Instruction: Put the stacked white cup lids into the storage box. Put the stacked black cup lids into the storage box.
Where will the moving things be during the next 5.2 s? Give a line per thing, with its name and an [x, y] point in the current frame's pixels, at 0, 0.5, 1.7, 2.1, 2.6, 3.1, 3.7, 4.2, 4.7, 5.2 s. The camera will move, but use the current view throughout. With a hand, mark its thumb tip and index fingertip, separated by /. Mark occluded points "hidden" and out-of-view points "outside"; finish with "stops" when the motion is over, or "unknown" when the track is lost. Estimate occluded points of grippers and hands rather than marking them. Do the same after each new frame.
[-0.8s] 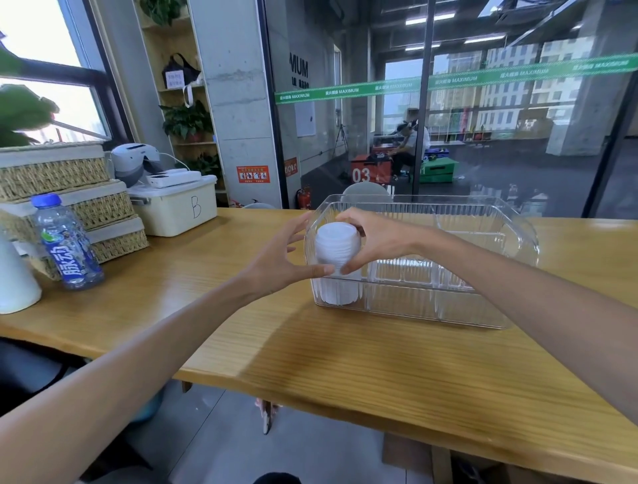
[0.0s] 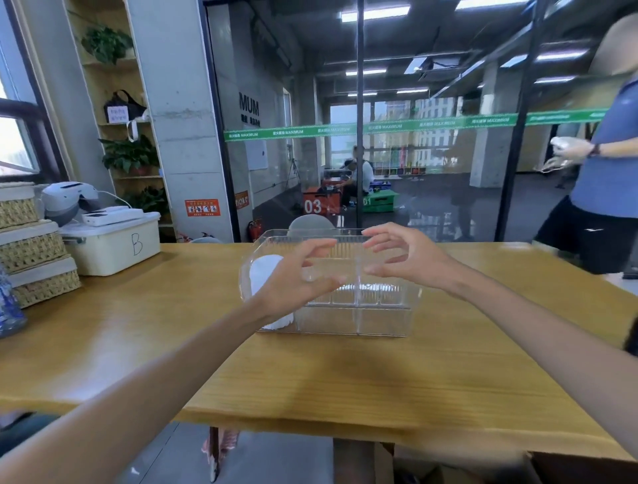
stack of black cup lids: hidden outside outside outside [533, 263] [393, 248] [329, 255] [323, 279] [322, 288] [322, 300]
left hand: [346, 279]/[336, 243] [485, 343]/[471, 306] outside/[630, 330] outside/[612, 306] [503, 294]/[490, 248] [368, 276]/[364, 236] [264, 259]/[266, 236] [261, 265]/[258, 244] stops
right hand: [365, 271]/[363, 233] [511, 349]/[507, 321] outside outside [507, 278]/[537, 246] [376, 263]/[400, 230] [327, 271]/[339, 237] [328, 295]/[331, 258] [331, 306]/[328, 268] [331, 313]/[331, 283]

